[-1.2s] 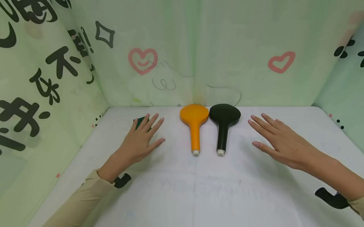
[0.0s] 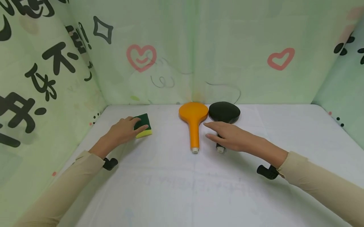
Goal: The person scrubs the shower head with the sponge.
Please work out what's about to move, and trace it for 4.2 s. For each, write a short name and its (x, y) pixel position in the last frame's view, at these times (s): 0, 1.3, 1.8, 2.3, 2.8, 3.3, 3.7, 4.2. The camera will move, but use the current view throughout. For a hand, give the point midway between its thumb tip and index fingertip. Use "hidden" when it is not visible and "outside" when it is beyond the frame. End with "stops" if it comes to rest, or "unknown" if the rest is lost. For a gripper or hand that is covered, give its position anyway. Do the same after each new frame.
orange shower head: (194, 121) (193, 119) (193, 113) (203, 97) (206, 99) (202, 121) (205, 129) (212, 131)
yellow and green sponge: (143, 125) (146, 123) (146, 124) (148, 121) (175, 104) (169, 84) (211, 111) (189, 90)
left hand: (149, 123) (153, 123) (152, 120) (155, 115) (174, 101) (170, 82) (205, 114) (186, 93)
right hand: (210, 130) (198, 123) (198, 116) (203, 109) (208, 125) (216, 147) (214, 138) (229, 147)

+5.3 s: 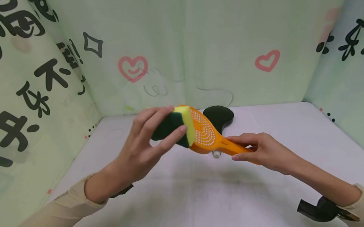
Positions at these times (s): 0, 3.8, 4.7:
orange shower head: (215, 141) (202, 105) (212, 133)
yellow and green sponge: hidden (203, 122) (167, 96)
right hand: (232, 146) (219, 141) (222, 161)

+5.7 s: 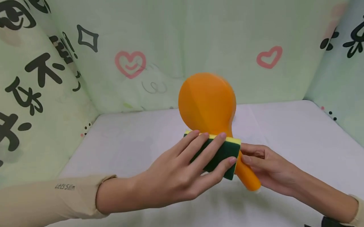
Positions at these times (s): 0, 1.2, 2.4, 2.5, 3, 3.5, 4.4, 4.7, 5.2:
orange shower head: (215, 125) (250, 106) (244, 118) (243, 122) (237, 110) (234, 123) (239, 115) (232, 126) (212, 143)
yellow and green sponge: (216, 154) (220, 171) (221, 145) (220, 141) (223, 149) (204, 108) (219, 148) (190, 88) (194, 80)
left hand: (227, 160) (228, 174) (225, 133) (225, 130) (227, 140) (205, 100) (221, 134) (196, 85) (205, 78)
right hand: (237, 152) (252, 126) (244, 137) (241, 139) (239, 133) (238, 145) (244, 136) (241, 155) (234, 165)

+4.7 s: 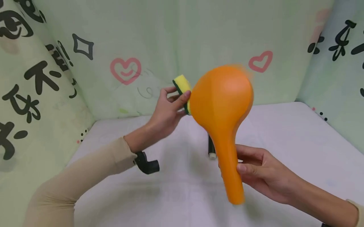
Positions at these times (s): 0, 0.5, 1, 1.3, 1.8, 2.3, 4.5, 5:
orange shower head: (224, 128) (205, 145) (208, 135) (209, 141) (222, 123) (229, 126) (216, 139) (211, 153)
yellow and green sponge: (184, 93) (186, 85) (219, 161) (217, 165) (213, 153) (222, 175) (199, 93) (201, 128)
left hand: (189, 89) (196, 83) (225, 163) (229, 173) (228, 161) (234, 183) (205, 98) (206, 130)
right hand: (232, 156) (226, 166) (225, 159) (227, 159) (235, 142) (238, 136) (230, 145) (225, 151)

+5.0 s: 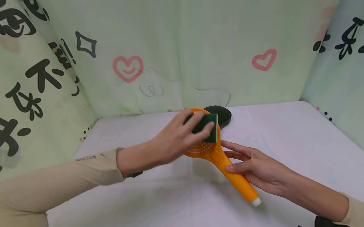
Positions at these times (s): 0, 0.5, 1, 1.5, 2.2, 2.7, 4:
orange shower head: (214, 152) (218, 168) (223, 155) (237, 148) (233, 139) (229, 129) (224, 132)
yellow and green sponge: (204, 127) (216, 149) (191, 146) (178, 140) (168, 127) (174, 135) (187, 111)
left hand: (209, 129) (219, 148) (202, 138) (181, 130) (173, 122) (177, 125) (193, 112)
right hand: (228, 150) (228, 159) (241, 162) (254, 153) (253, 144) (251, 140) (232, 141)

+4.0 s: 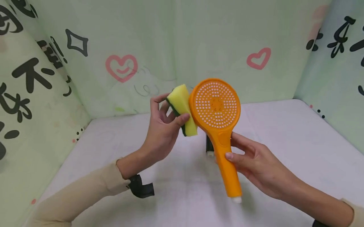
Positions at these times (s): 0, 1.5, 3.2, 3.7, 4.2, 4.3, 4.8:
orange shower head: (220, 132) hidden (238, 121) (218, 142) (217, 116) (227, 120) (222, 103)
yellow and green sponge: (183, 110) (205, 143) hidden (231, 114) (225, 139) (227, 151) (220, 128)
left hand: (188, 111) (209, 140) unknown

